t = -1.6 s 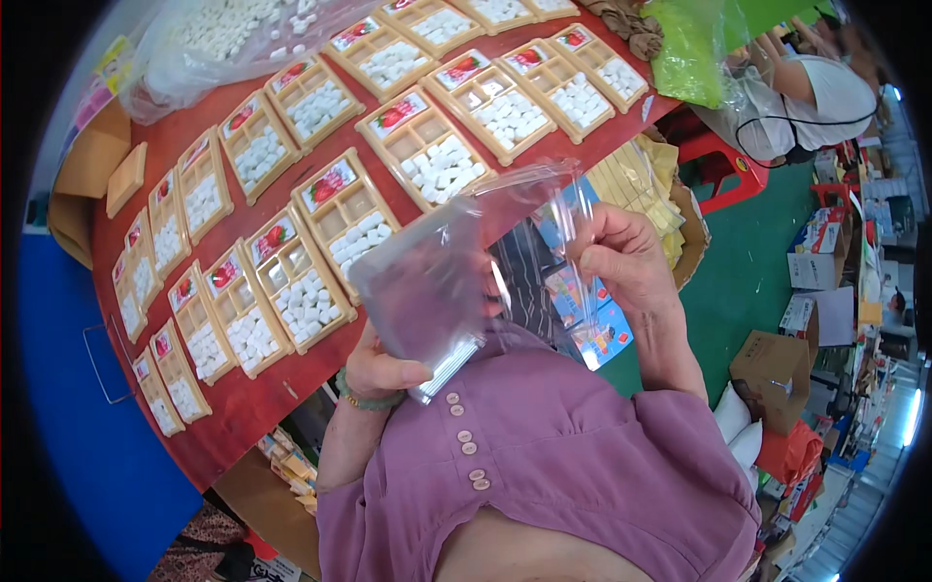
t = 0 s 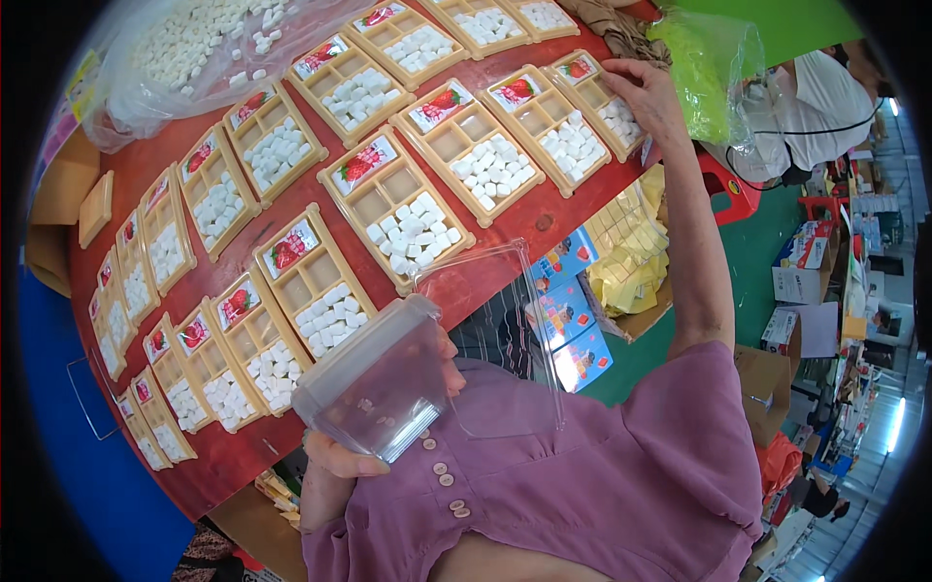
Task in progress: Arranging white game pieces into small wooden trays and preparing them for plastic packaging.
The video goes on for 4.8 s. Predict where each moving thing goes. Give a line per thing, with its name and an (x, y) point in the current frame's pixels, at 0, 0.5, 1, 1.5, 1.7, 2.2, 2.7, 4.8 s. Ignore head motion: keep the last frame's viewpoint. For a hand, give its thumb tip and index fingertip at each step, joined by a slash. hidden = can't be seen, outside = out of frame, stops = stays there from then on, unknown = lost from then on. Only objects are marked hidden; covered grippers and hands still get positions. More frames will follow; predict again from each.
stack of clear plastic lids: (373, 381) (377, 381) (394, 377) (429, 337) (449, 321) (424, 329) (427, 325) (447, 339)
clear plastic lid: (492, 342) (498, 338) (501, 337) (512, 300) (518, 240) (552, 132) stops
left hand: (373, 473)/(433, 335) (389, 473)/(430, 328) (401, 471)/(438, 317) (449, 432)/(454, 264) (476, 417)/(472, 250) (449, 410)/(438, 246) (442, 413)/(443, 246) (470, 428)/(465, 267)
right hand: (604, 75)/(602, 65) (591, 90)/(593, 64) (585, 93)/(593, 65) (582, 224)/(556, 180) (572, 242)/(560, 180) (586, 94)/(582, 75) (574, 99)/(572, 78) (551, 162)/(558, 109)

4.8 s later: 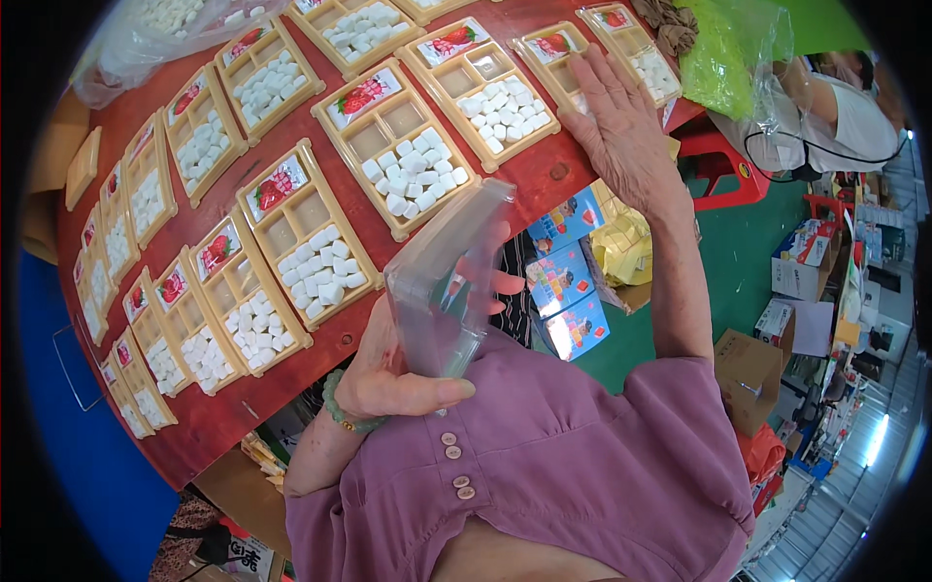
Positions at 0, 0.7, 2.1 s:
stack of clear plastic lids: (444, 291) (420, 296) (407, 295)
clear plastic lid: (568, 76) (574, 101) (574, 101)
wooden tray of white pieces: (566, 74) (572, 99) (572, 99)
left hand: (468, 395)/(467, 213) (428, 348)/(460, 230) (455, 360)/(441, 238)
right hand: (564, 112)/(573, 59) (578, 122)/(600, 70) (495, 367)/(488, 368)

